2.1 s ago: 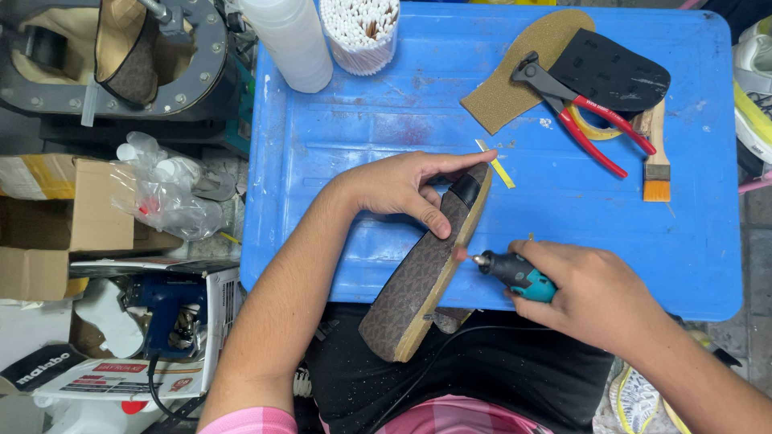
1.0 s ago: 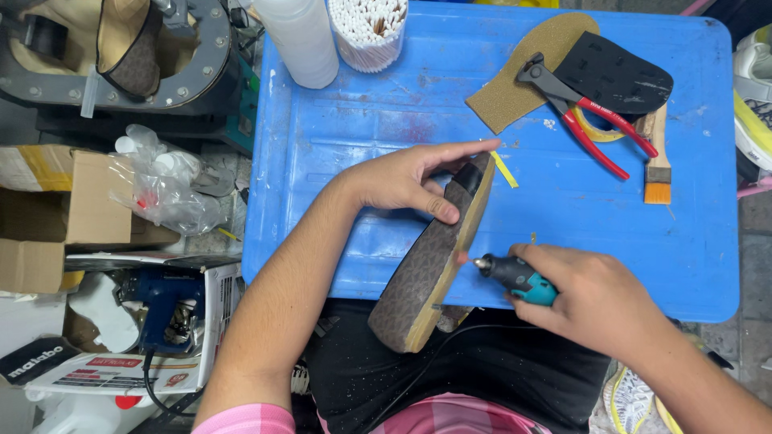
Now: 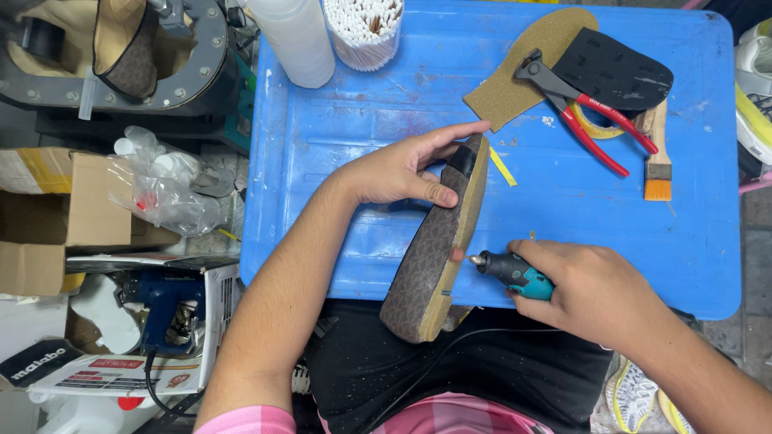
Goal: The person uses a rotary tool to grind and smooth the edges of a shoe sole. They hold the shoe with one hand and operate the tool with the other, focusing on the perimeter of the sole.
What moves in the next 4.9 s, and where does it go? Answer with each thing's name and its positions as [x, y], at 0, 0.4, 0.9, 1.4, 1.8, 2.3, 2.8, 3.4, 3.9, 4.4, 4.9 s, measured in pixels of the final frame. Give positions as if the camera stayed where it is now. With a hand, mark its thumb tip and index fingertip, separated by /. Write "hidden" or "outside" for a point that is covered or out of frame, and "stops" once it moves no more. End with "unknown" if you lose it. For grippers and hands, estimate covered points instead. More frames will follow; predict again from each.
brown patterned flat shoe: [439, 244] [440, 242] [439, 243] [439, 242] [440, 242] [440, 241] [441, 235] [451, 224] stops
teal and black Makita rotary tool: [531, 281] [536, 274] [532, 288] [536, 272] [530, 287] [532, 285] [533, 293] [548, 257] [544, 269] [544, 283] [545, 273]
left hand: [459, 207]/[487, 124] [459, 206]/[490, 125] [458, 207]/[488, 124] [459, 205]/[489, 123] [460, 205]/[489, 124] [459, 206]/[488, 125] [461, 197]/[485, 115] [463, 186]/[477, 102] stops
right hand: [514, 300]/[509, 247] [515, 293]/[517, 245] [512, 309]/[505, 255] [515, 291]/[515, 240] [510, 305]/[506, 253] [509, 304]/[509, 251] [511, 313]/[504, 256] [527, 277]/[527, 221] [523, 288]/[522, 237] [522, 306]/[515, 255] [523, 294]/[519, 245]

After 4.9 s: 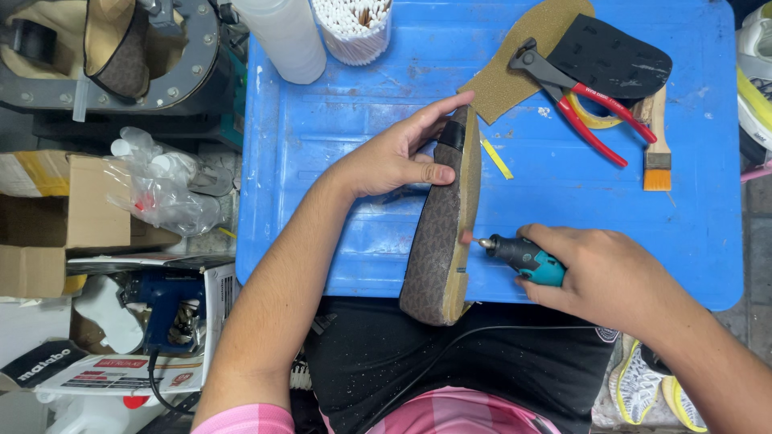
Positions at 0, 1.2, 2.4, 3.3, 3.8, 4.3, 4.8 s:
teal and black Makita rotary tool: [543, 266] [540, 279] [540, 264] [536, 288] [538, 287] [593, 251] [553, 231]
left hand: [456, 181]/[471, 95] [456, 181]/[469, 95] [455, 179]/[466, 95] [454, 180]/[468, 97] [455, 180]/[469, 97] [452, 213]/[484, 103] [469, 216]/[486, 119]
right hand: [520, 288]/[517, 239] [516, 301]/[508, 252] [514, 284]/[516, 230] [512, 309]/[506, 255] [515, 308]/[507, 254] [550, 264]/[564, 232] [553, 202]/[516, 190]

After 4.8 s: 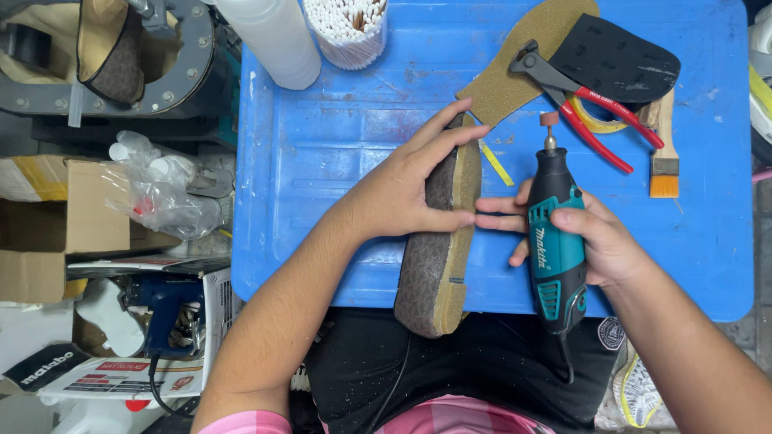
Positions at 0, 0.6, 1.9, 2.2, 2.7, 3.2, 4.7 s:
brown patterned flat shoe: [440, 231] [440, 216] [419, 218] [364, 146] [409, 235] [426, 235] [430, 248]
teal and black Makita rotary tool: [556, 241] [559, 233] [582, 223] [588, 222] [575, 225] [562, 237] [545, 257]
left hand: [470, 225]/[488, 126] [459, 257]/[473, 105] [443, 208]/[471, 103] [345, 163]/[287, 66] [385, 305]/[328, 286] [426, 309]/[425, 245] [474, 161]/[479, 157]
right hand: [556, 212]/[519, 197] [571, 200]/[522, 188] [612, 185]/[560, 170] [626, 176]/[569, 177] [602, 185]/[550, 174] [580, 196]/[524, 186] [505, 277]/[519, 221]

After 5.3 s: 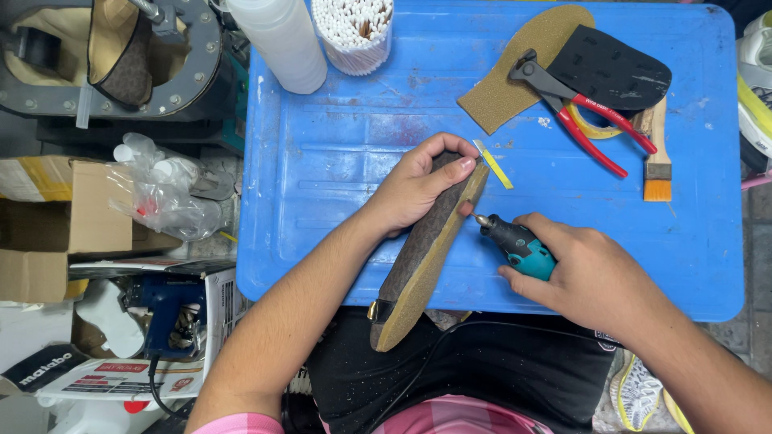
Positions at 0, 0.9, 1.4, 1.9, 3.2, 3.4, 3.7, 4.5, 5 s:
teal and black Makita rotary tool: [534, 258] [526, 267] [521, 272] [524, 268] [528, 255] [527, 255] [522, 263] [518, 278] [518, 282]
right hand: [497, 276]/[510, 226] [488, 288]/[499, 242] [484, 293]/[492, 248] [488, 286]/[499, 243] [495, 271]/[507, 228] [494, 271]/[507, 228] [489, 280]/[500, 236] [483, 296]/[492, 255] [482, 301]/[492, 261]

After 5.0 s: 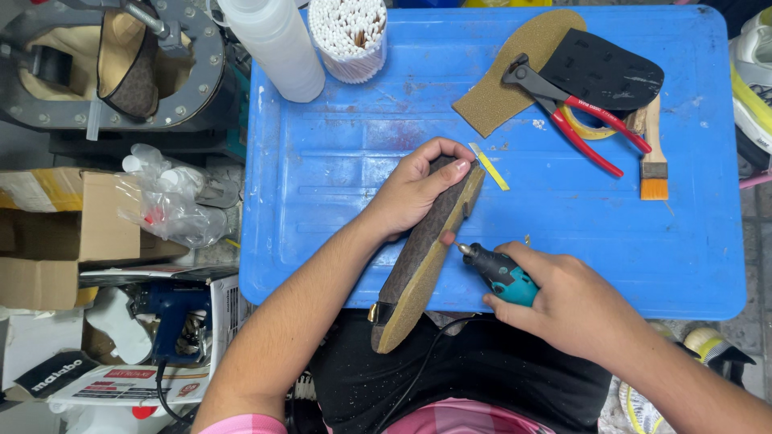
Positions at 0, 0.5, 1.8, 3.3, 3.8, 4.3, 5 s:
brown patterned flat shoe: [426, 252] [427, 252] [428, 251] [438, 241] [438, 241] [436, 240] [473, 237]
teal and black Makita rotary tool: [516, 285] [524, 270] [529, 270] [525, 271] [521, 290] [519, 299] [588, 273]
left hand: [463, 164]/[469, 165] [465, 163]/[471, 164] [462, 158]/[470, 159] [458, 148]/[456, 139] [456, 147]/[455, 137] [456, 147]/[455, 138] [462, 232]/[470, 219]
right hand: [481, 304]/[490, 265] [488, 289]/[500, 245] [493, 287]/[503, 240] [496, 293]/[497, 241] [495, 310]/[491, 257] [491, 315]/[487, 266] [544, 289]/[561, 243]

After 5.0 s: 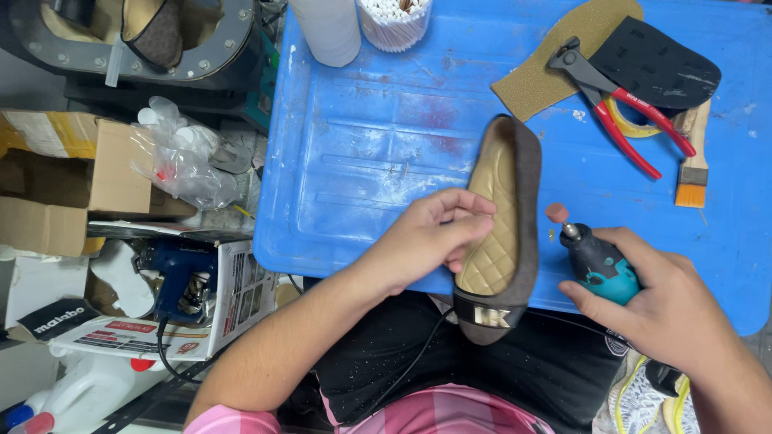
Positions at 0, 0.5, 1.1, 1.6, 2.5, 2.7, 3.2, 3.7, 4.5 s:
brown patterned flat shoe: [499, 229] [528, 241] [528, 241] [514, 235] [502, 160] stops
teal and black Makita rotary tool: [613, 280] [667, 276] [673, 261] [662, 262] [580, 251] [575, 251] [572, 244] [561, 249] [558, 252]
left hand: [492, 222]/[497, 210] [578, 364]/[577, 328] outside/[632, 425] [531, 319]/[517, 298] [493, 169]/[511, 192] [490, 165]/[507, 194] [487, 164]/[509, 190] [487, 163]/[503, 192] [483, 163]/[496, 188]
right hand: [564, 290]/[588, 246] [653, 258]/[649, 231] [733, 242]/[666, 226] [717, 234]/[650, 209] [540, 262]/[555, 208] [537, 266]/[554, 217] [535, 258]/[555, 206] [526, 264]/[542, 210] [529, 263]/[541, 208]

